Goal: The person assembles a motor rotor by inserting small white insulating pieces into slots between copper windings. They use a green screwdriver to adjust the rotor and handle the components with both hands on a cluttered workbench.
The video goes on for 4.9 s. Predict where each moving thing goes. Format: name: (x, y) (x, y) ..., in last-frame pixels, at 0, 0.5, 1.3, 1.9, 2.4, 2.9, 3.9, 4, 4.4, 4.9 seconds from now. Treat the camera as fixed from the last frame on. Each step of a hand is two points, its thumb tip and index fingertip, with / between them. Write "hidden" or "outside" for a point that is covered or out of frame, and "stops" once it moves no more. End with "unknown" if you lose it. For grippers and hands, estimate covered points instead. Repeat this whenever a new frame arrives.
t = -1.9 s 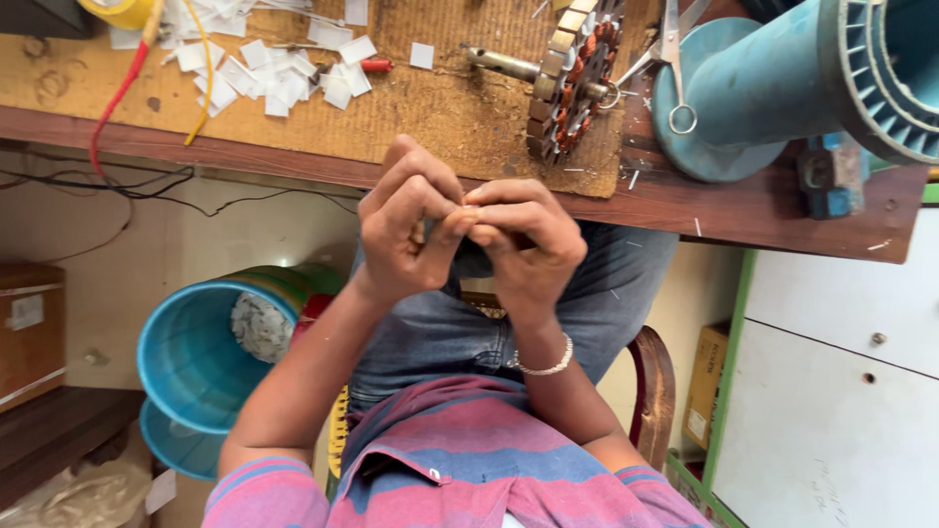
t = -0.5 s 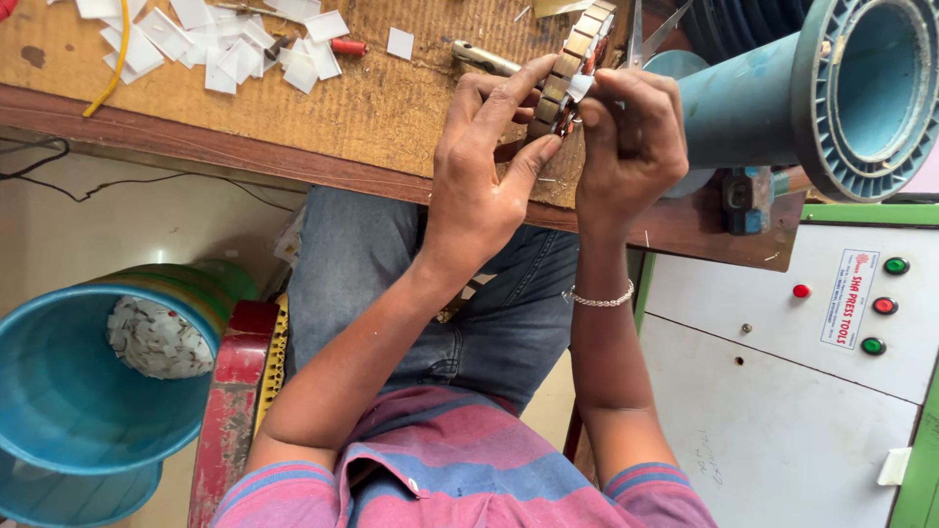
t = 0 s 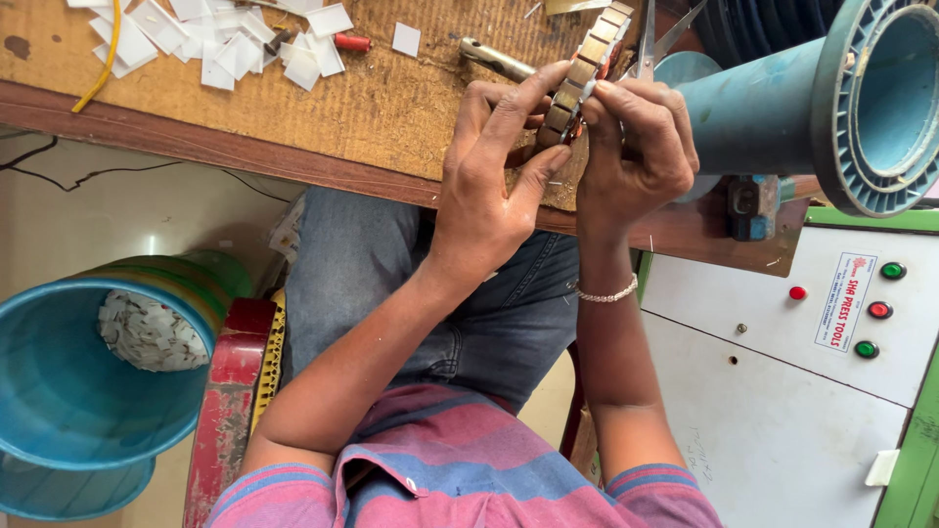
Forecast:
motor rotor with copper windings and shaft: (584, 76) (578, 84) (594, 104) (582, 98) (613, 84) (613, 84) (587, 90) (580, 82) (584, 66) (583, 59)
small white insulating piece: hidden hidden hidden hidden (427, 85) (542, 224) (558, 151) (557, 131) (573, 89) (583, 81)
right hand: (581, 95)/(605, 88) (575, 103)/(591, 97) (573, 115)/(561, 55) (566, 102)/(551, 69) (587, 179)/(571, 144) (545, 215)/(546, 213) (565, 158)/(584, 164) (562, 134)/(579, 142) (567, 93)/(587, 104) (584, 89)/(609, 77)

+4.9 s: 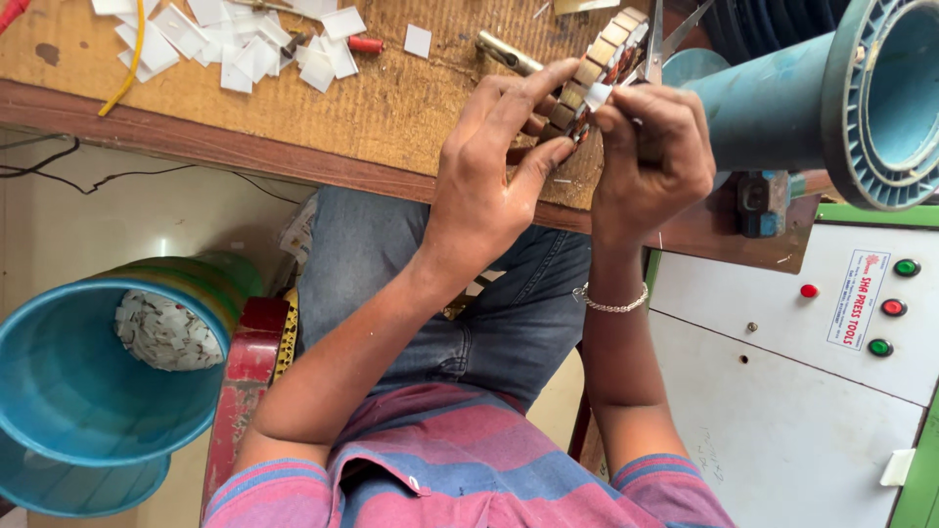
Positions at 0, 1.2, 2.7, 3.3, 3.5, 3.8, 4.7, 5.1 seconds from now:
motor rotor with copper windings and shaft: (599, 76) (605, 90) (597, 87) (585, 85) (578, 89) (590, 92) (580, 82) (580, 82)
small white insulating piece: hidden hidden hidden hidden hidden outside (527, 275) (525, 302)
left hand: (567, 149)/(568, 66) (581, 151)/(582, 67) outside outside outside outside (529, 329)/(544, 279) (541, 336)/(556, 315)
right hand: (598, 103)/(624, 92) (603, 130)/(623, 31) (642, 92)/(654, 6) (643, 85)/outside (644, 85)/(668, 1) (661, 92)/(698, 5) (512, 272)/(520, 257) (505, 299)/(512, 292)

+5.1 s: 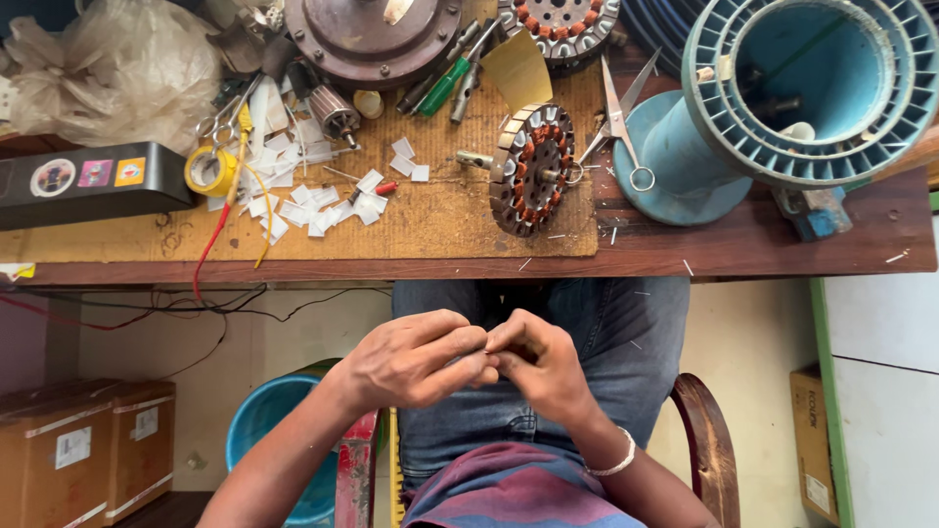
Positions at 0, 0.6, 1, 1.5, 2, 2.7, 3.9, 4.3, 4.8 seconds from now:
small white insulating piece: (489, 352) (482, 320) (495, 230) (485, 194) (485, 189) (486, 189) hidden (478, 189) (481, 191)
left hand: (488, 376)/(484, 354) (484, 318)/(468, 326) (484, 236)/(450, 202) (485, 227)/(457, 180) (484, 223)/(452, 176) (485, 224)/(459, 174) (486, 226)/(464, 177) (492, 228)/(468, 176) (493, 228)/(471, 179)
right hand: (490, 354)/(497, 348) (483, 337)/(492, 321) (500, 240)/(506, 234) (484, 195)/(494, 196) (488, 193)/(492, 193) (489, 197)/(490, 190) (491, 207)/(476, 191) (489, 211)/(479, 194) (499, 211)/(482, 197)

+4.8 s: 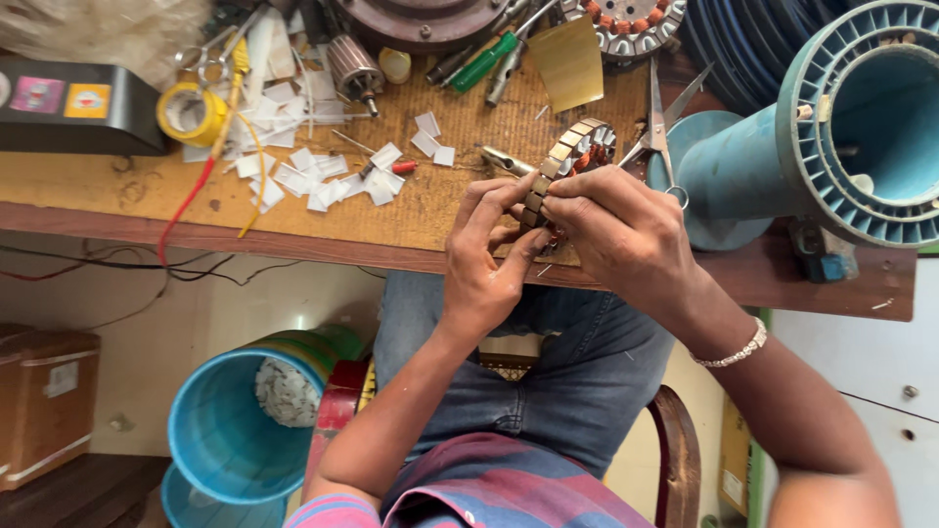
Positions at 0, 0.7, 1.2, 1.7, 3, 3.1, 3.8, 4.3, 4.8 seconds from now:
left hand: (546, 233)/(534, 177) (547, 235)/(535, 175) (546, 236)/(535, 178) (565, 198)/(531, 180) (543, 215)/(524, 195) (555, 218)/(537, 182) (562, 201)/(544, 150) (569, 193)/(554, 150) (258, 169)/(252, 170)
right hand: (561, 217)/(552, 201) (560, 221)/(564, 198) (565, 244)/(554, 209) (540, 270)/(613, 146) (526, 254)/(590, 167) (534, 244)/(604, 150) (564, 240)/(579, 155) (564, 249)/(582, 151) (537, 242)/(588, 149)

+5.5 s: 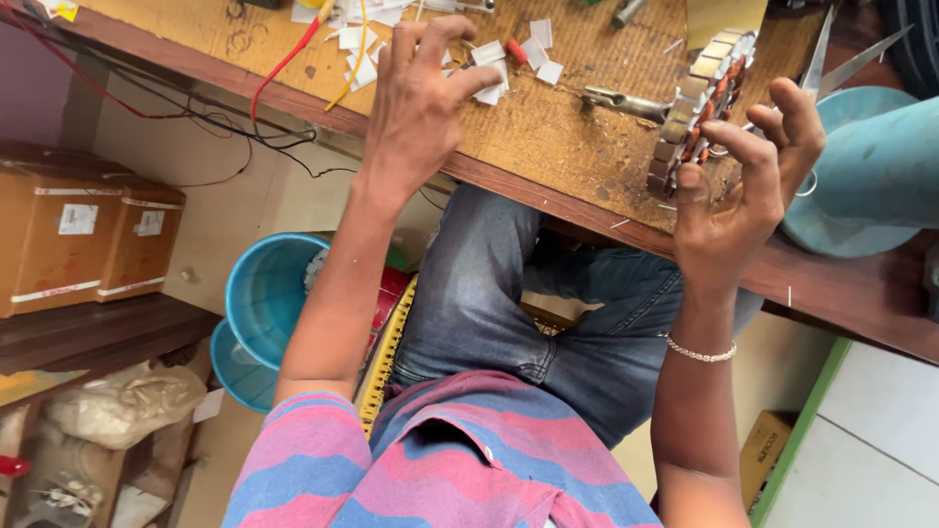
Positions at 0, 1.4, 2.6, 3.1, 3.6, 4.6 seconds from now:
motor rotor with copper windings and shaft: (701, 114) (706, 103) (765, 129) (765, 129) (765, 129) (733, 119)
small white insulating piece: hidden hidden (596, 252) (591, 292) (606, 281) (721, 158)
left hand: (453, 90)/(492, 81) (462, 94)/(471, 61) (583, 260)/(598, 214) (583, 323)/(601, 299) (627, 296)/(600, 280) (701, 191)/(689, 124)
right hand: (681, 167)/(705, 127) (685, 147)/(708, 119) (594, 263)/(608, 248) (584, 295)/(590, 292) (601, 317)/(618, 282) (717, 163)/(729, 160)

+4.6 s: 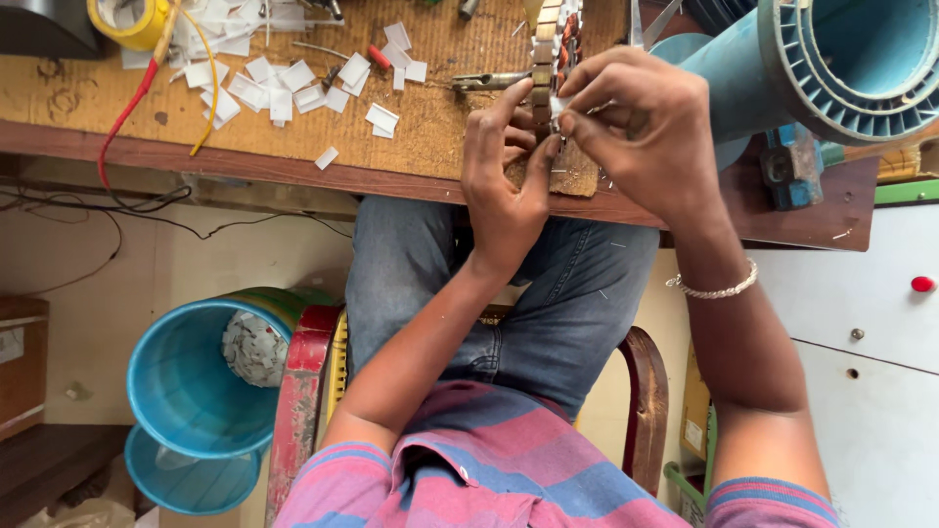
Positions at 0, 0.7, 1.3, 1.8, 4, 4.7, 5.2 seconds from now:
motor rotor with copper windings and shaft: (555, 70) (526, 94) (536, 96) stops
small white insulating piece: (558, 107) (527, 96) (529, 101) (539, 110) hidden hidden hidden
small white insulating piece: hidden hidden hidden hidden hidden (464, 242) (513, 306)
left hand: (556, 143)/(524, 86) (513, 154)/(499, 78) (518, 160)/(504, 81) (524, 166)/(511, 89) unknown
right hand: (557, 112)/(564, 107) (529, 99)/(542, 109) (524, 108)/(532, 99) (546, 117)/(560, 105) (558, 124)/(593, 47) (486, 259)/(473, 241) (518, 304)/(519, 290)

